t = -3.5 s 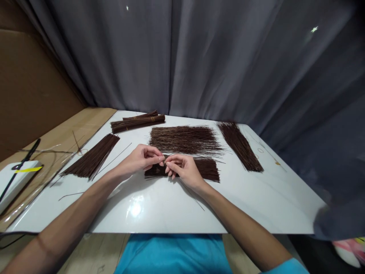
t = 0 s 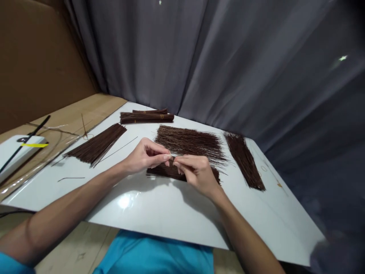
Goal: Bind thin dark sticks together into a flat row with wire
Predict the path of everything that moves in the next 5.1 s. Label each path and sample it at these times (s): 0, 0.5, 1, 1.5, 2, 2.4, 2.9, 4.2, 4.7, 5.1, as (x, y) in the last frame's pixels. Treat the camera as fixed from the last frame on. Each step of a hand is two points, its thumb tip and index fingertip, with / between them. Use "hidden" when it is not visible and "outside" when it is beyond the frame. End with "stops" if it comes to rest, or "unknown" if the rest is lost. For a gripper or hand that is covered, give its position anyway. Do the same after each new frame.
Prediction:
thin dark stick: (168, 156) (170, 156) (171, 155) (177, 155) (179, 154) (179, 158) (178, 162) (175, 161) (171, 157) (171, 157)
left hand: (172, 158)/(171, 164) (174, 156)/(171, 164) (175, 157)/(175, 154) (160, 164)/(180, 151) (168, 159)/(182, 151) (178, 159)/(180, 160) (181, 162)/(176, 171) (177, 163)/(173, 171) (173, 160)/(168, 168) (171, 161)/(168, 167)
right hand: (177, 163)/(174, 171) (178, 161)/(173, 163) (184, 162)/(182, 164) (188, 160)/(182, 160) (187, 159)/(185, 159) (181, 163)/(185, 164) (182, 165)/(186, 166) (179, 165)/(191, 165) (184, 156)/(184, 155) (185, 154)/(185, 163)

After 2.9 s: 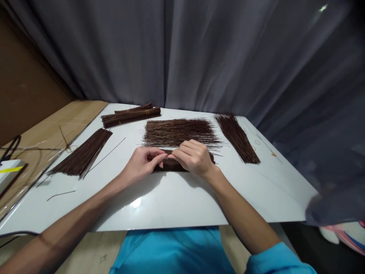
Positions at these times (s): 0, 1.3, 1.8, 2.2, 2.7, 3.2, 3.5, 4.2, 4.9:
thin dark stick: (165, 155) (163, 155) (159, 151) (159, 151) (159, 151) (160, 152) (160, 152) hidden hidden
thin dark stick: (108, 155) (108, 155) (108, 155) (108, 155) (108, 155) (108, 155) (108, 155) (106, 155) (125, 140)
left hand: (168, 154)/(166, 164) (165, 156)/(164, 165) (161, 154)/(158, 163) (160, 155)/(159, 161) (158, 156)/(159, 160) (159, 156)/(163, 159) (160, 152)/(160, 154) (113, 145)/(115, 148) (132, 139)/(131, 140)
right hand: (170, 157)/(176, 157) (168, 157)/(181, 155) (171, 147)/(172, 147) (173, 145)/(175, 154) (173, 146)/(175, 154) (167, 156)/(165, 156) (173, 152)/(170, 153) (180, 141)/(176, 140) (183, 146)/(181, 149)

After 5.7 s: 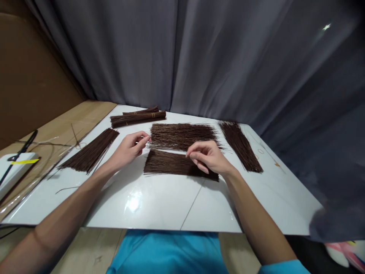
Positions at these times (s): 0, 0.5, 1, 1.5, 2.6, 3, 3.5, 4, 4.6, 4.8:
thin dark stick: (145, 140) (145, 140) (134, 134) (165, 136) (169, 155) (169, 155) (169, 155) (172, 154) (173, 154) (170, 149)
thin wire strand: (200, 190) (194, 197) (185, 162) (184, 162) (187, 189) (189, 189) (187, 189) (189, 190) (190, 189) (187, 169)
left hand: (151, 138)/(150, 144) (149, 139)/(150, 142) (138, 130)/(138, 136) (171, 134)/(170, 140) (173, 155)/(173, 156) (174, 155)/(172, 157) (175, 155)/(173, 158) (176, 156)/(173, 158) (177, 153)/(174, 157) (173, 148)/(171, 152)
right hand: (189, 154)/(187, 157) (200, 192)/(195, 189) (184, 159)/(183, 159) (181, 150)/(173, 149) (173, 161)/(171, 159) (174, 160)/(171, 158) (174, 160)/(173, 160) (174, 160)/(174, 161) (175, 159)/(175, 160) (176, 157)/(175, 160)

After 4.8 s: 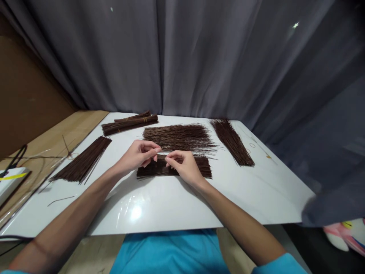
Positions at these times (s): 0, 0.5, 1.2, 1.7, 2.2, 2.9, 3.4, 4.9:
thin dark stick: (157, 151) (159, 160) (153, 150) (153, 151) (158, 159) (157, 151) (159, 152) (162, 154)
thin wire strand: (177, 169) (166, 157) (161, 153) (162, 151) (166, 152) (164, 153) (165, 153) (167, 155)
left hand: (161, 149)/(162, 153) (160, 165)/(156, 173) (154, 152)/(157, 155) (155, 154)/(155, 162) (158, 162)/(161, 168) (160, 150)/(161, 159) (163, 149)/(162, 154) (165, 152)/(161, 159)
right hand: (166, 158)/(166, 161) (168, 157)/(165, 160) (164, 155)/(162, 158) (160, 152)/(163, 160) (168, 150)/(170, 157) (164, 153)/(162, 158) (172, 157)/(168, 159) (167, 155)/(168, 157)

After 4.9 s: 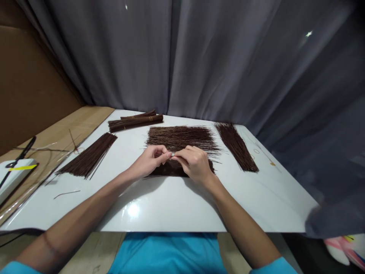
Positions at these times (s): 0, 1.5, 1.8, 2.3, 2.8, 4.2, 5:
thin dark stick: (169, 155) (169, 155) (169, 154) (168, 154) (167, 154) (158, 145) (161, 147)
left hand: (174, 153)/(168, 160) (168, 156)/(168, 162) (168, 157)/(167, 162) (169, 154)/(166, 160) (168, 154)/(166, 159) (154, 147)/(157, 149) (157, 149)/(159, 152)
right hand: (174, 156)/(175, 158) (174, 156)/(185, 159) (176, 152)/(185, 157) (176, 151)/(184, 156) (186, 143)/(184, 145) (191, 142)/(191, 149) (200, 140)/(200, 144)

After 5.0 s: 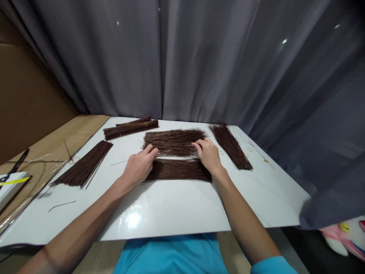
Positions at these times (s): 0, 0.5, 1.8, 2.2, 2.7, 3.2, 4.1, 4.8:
left hand: (153, 154)/(154, 156) (157, 154)/(157, 157) (135, 138)/(134, 139) (110, 144)/(107, 145) (109, 153)/(108, 152) (108, 153)/(100, 151) unknown
right hand: (194, 142)/(195, 146) (195, 142)/(194, 146) (182, 144)/(180, 145) (172, 141)/(176, 143) (173, 173)/(174, 176) (175, 174)/(177, 175) (178, 171)/(181, 174) (178, 167)/(180, 171)

